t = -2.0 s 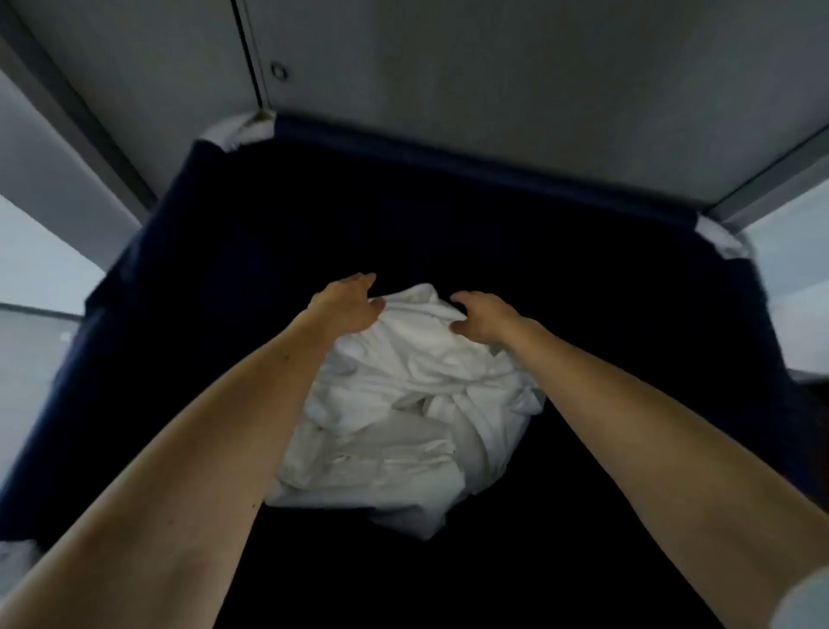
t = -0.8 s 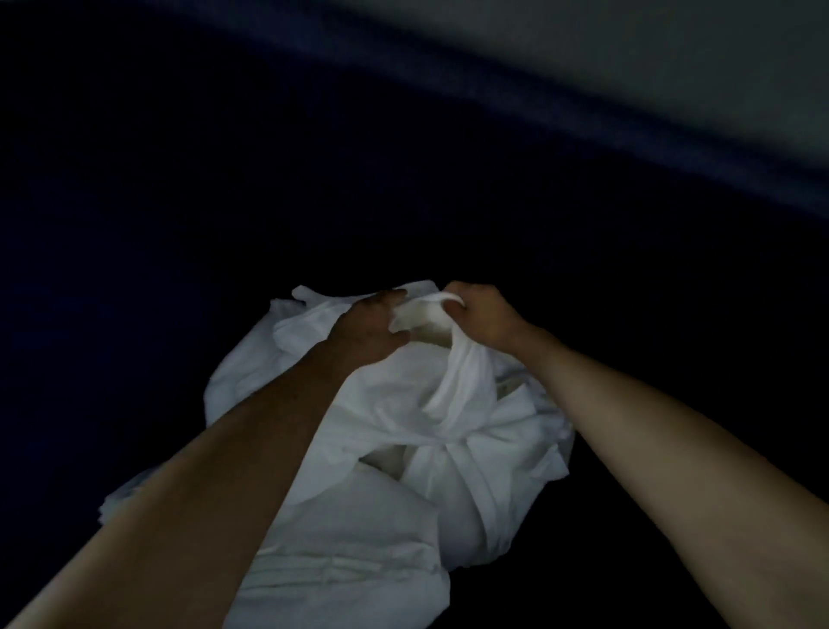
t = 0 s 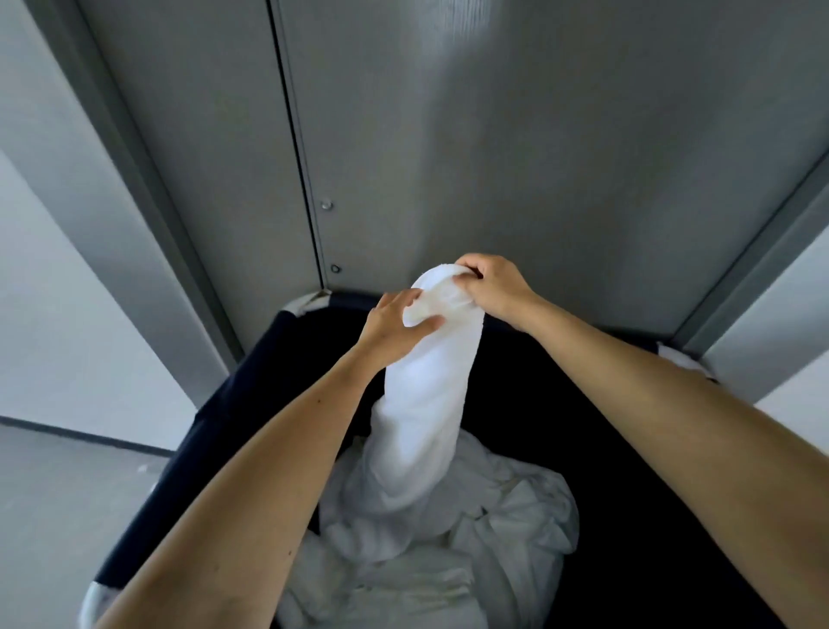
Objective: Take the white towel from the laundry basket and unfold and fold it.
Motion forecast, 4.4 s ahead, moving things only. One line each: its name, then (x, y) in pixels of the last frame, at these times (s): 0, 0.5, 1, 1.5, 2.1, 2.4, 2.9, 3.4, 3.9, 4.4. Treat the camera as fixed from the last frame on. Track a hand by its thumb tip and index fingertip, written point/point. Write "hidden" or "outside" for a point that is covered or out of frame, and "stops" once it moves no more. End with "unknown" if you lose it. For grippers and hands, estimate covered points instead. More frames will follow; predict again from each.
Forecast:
white towel: (417, 418) (447, 470) (466, 536) (487, 540) (472, 506) (457, 480) (412, 550) (413, 474) (462, 538) (452, 532)
left hand: (441, 320)/(422, 296) (414, 296)/(416, 303) (554, 329)/(528, 332) (499, 307)/(481, 332) (482, 343)/(455, 341) (425, 261)/(426, 270) (489, 249)/(484, 253) (301, 97)/(331, 140) (489, 248)/(487, 278) (523, 324)/(498, 234)
right hand: (461, 280)/(450, 285) (533, 269)/(514, 278) (536, 327)/(535, 325) (543, 371)/(500, 338) (546, 241)/(537, 248) (578, 282)/(578, 294) (493, 268)/(503, 300) (491, 350)/(494, 348) (487, 302)/(502, 293) (516, 256)/(535, 288)

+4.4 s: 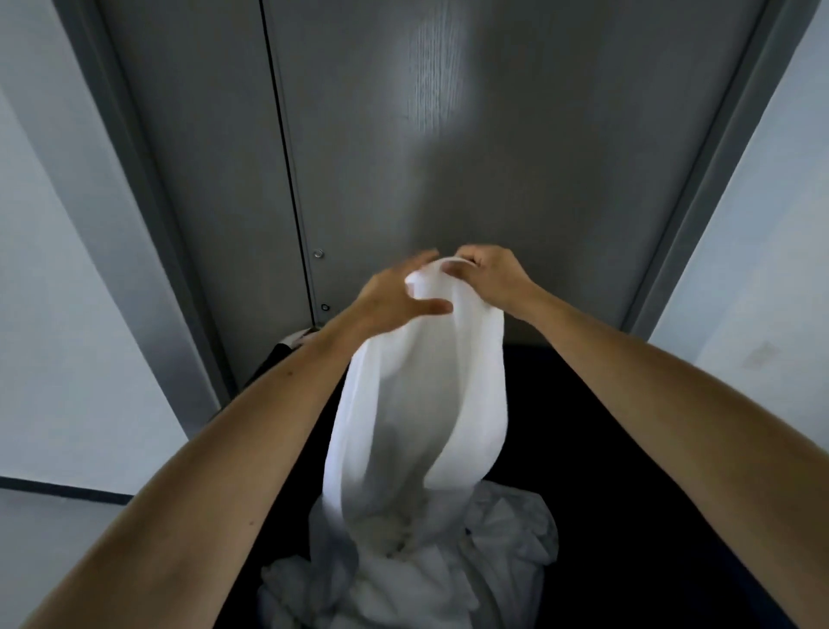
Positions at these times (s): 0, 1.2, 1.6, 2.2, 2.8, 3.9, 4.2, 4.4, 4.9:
white towel: (414, 428) (424, 431) (422, 426) (425, 447) (432, 460) (429, 448) (424, 423) (424, 413) (463, 385)
left hand: (451, 302)/(434, 254) (452, 303)/(440, 297) (424, 268)/(418, 273) (407, 298)/(410, 304) (438, 294)/(445, 295) (450, 293)/(453, 299) (449, 238)/(450, 245) (453, 198)/(454, 203) (340, 245)/(346, 245)
right hand: (444, 263)/(456, 280) (440, 286)/(436, 292) (441, 329)/(436, 326) (450, 313)/(450, 325) (431, 320)/(446, 300) (460, 317)/(464, 310) (432, 336)/(446, 340) (401, 355)/(449, 322) (484, 305)/(481, 277)

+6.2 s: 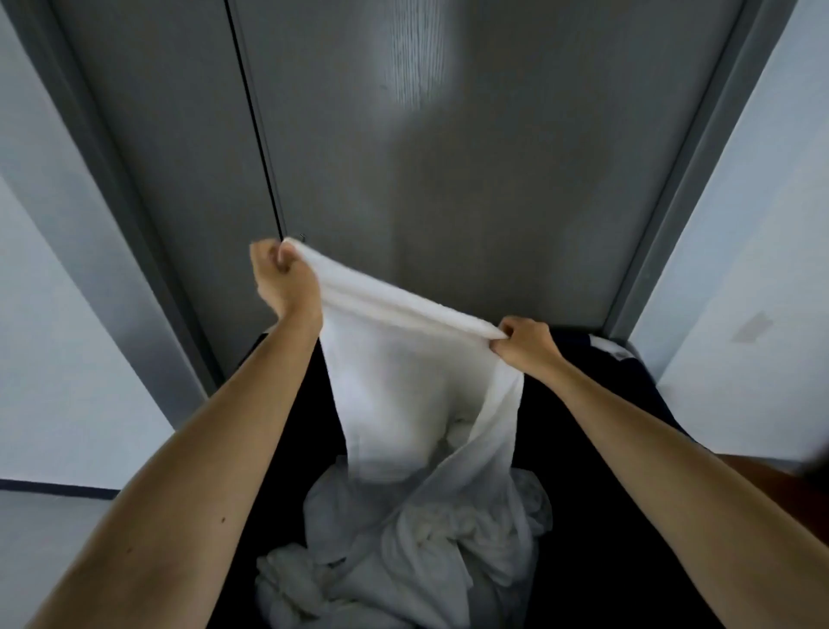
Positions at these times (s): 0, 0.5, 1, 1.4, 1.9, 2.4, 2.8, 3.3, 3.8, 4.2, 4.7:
white towel: (414, 409) (448, 427) (419, 406) (421, 429) (434, 399) (442, 417) (443, 404) (438, 420) (412, 375) (431, 429) (422, 404)
left hand: (279, 254)/(287, 255) (400, 296)/(382, 273) (386, 236)/(390, 248) (452, 309)/(438, 275) (419, 196)/(396, 233) (450, 285)/(427, 259) (428, 202)/(436, 214) (457, 288)/(448, 301) (349, 187)/(353, 199) (454, 300)/(454, 311) (411, 246)/(393, 246)
right hand: (496, 344)/(497, 347) (487, 271)/(481, 266) (499, 314)/(506, 325) (450, 274)/(439, 285) (482, 311)/(490, 313) (468, 248)/(469, 263) (493, 313)/(510, 329) (454, 260)/(448, 269) (523, 323)/(521, 338) (447, 278)/(447, 278) (492, 321)/(490, 339)

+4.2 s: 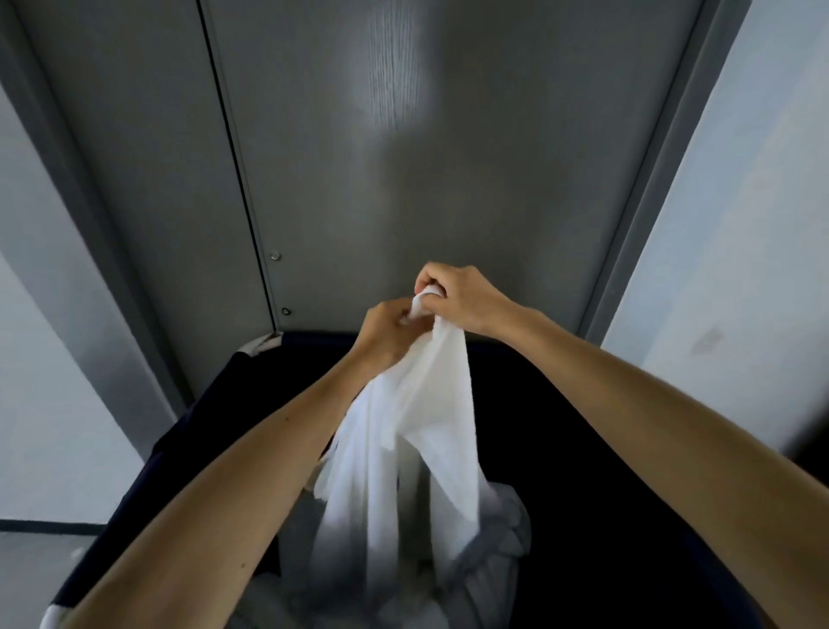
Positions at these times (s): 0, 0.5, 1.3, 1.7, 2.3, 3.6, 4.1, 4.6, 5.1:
white towel: (408, 447) (398, 422) (393, 478) (398, 467) (415, 472) (443, 438) (437, 465) (409, 416) (396, 432)
left hand: (429, 318)/(429, 329) (387, 266)/(369, 266) (405, 347)/(392, 354) (394, 335)/(394, 342) (443, 341)/(423, 345) (418, 277)/(433, 270) (409, 304)/(419, 302) (339, 230)/(342, 230) (258, 274)/(258, 274)
right hand: (422, 297)/(422, 297) (466, 338)/(464, 356) (410, 369)/(410, 368) (404, 330)/(404, 334) (406, 312)/(422, 335) (427, 306)/(456, 309) (420, 321)/(440, 336) (443, 331)/(467, 345) (461, 329)/(482, 337)

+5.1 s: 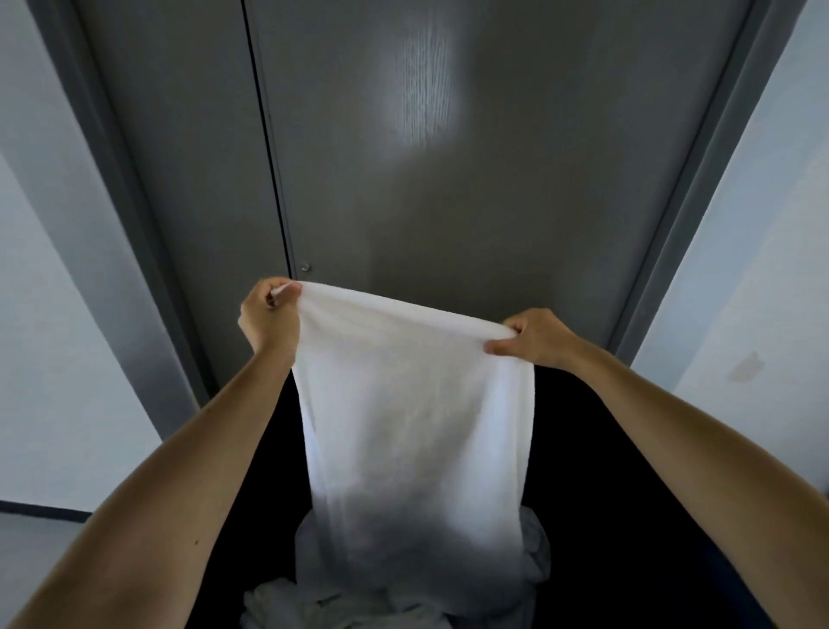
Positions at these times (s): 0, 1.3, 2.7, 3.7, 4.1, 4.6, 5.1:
white towel: (417, 447) (413, 432) (409, 431) (435, 484) (425, 442) (451, 478) (448, 455)
left hand: (290, 287)/(290, 287) (429, 199)/(427, 189) (342, 230)/(338, 251) (435, 335)/(432, 353) (403, 268)/(401, 275) (468, 383)/(459, 336) (418, 289)/(423, 300)
right hand: (484, 347)/(505, 355) (421, 328)/(436, 295) (487, 364)/(495, 382) (454, 333)/(465, 348) (458, 379)/(469, 394) (448, 344)/(445, 348) (477, 384)/(490, 409)

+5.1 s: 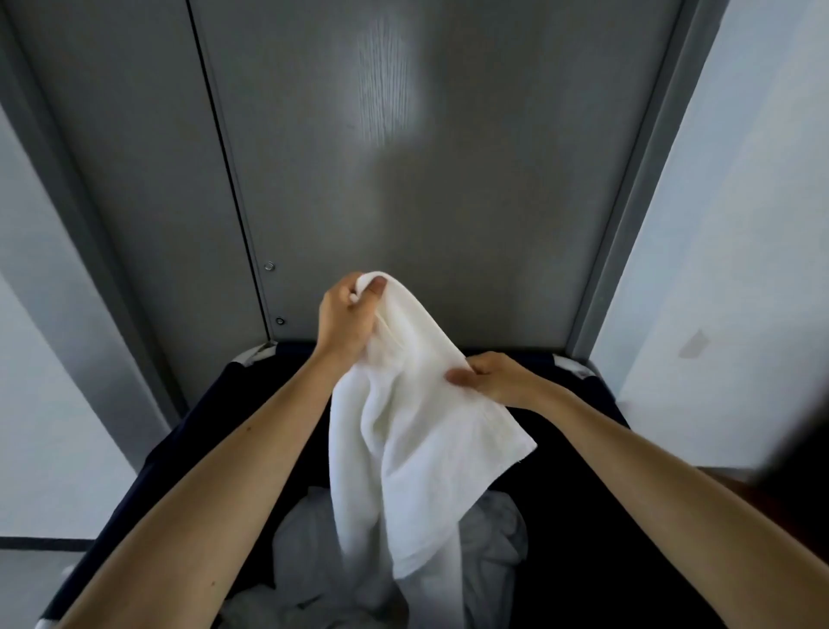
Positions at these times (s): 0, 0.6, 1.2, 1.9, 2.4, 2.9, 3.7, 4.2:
white towel: (414, 441) (411, 472) (390, 458) (373, 461) (379, 466) (392, 501) (389, 524) (391, 510)
left hand: (379, 279)/(383, 290) (432, 380)/(423, 337) (374, 327)/(378, 340) (365, 330)/(372, 348) (360, 342)/(353, 356) (332, 416)/(298, 417) (322, 458)/(323, 453) (377, 406)/(376, 414)
right hand: (441, 371)/(455, 394) (417, 354)/(423, 354) (453, 355)/(461, 355) (439, 363)/(444, 366) (440, 360)/(449, 365) (489, 384)/(486, 376) (454, 398)/(448, 390) (416, 398)/(418, 385)

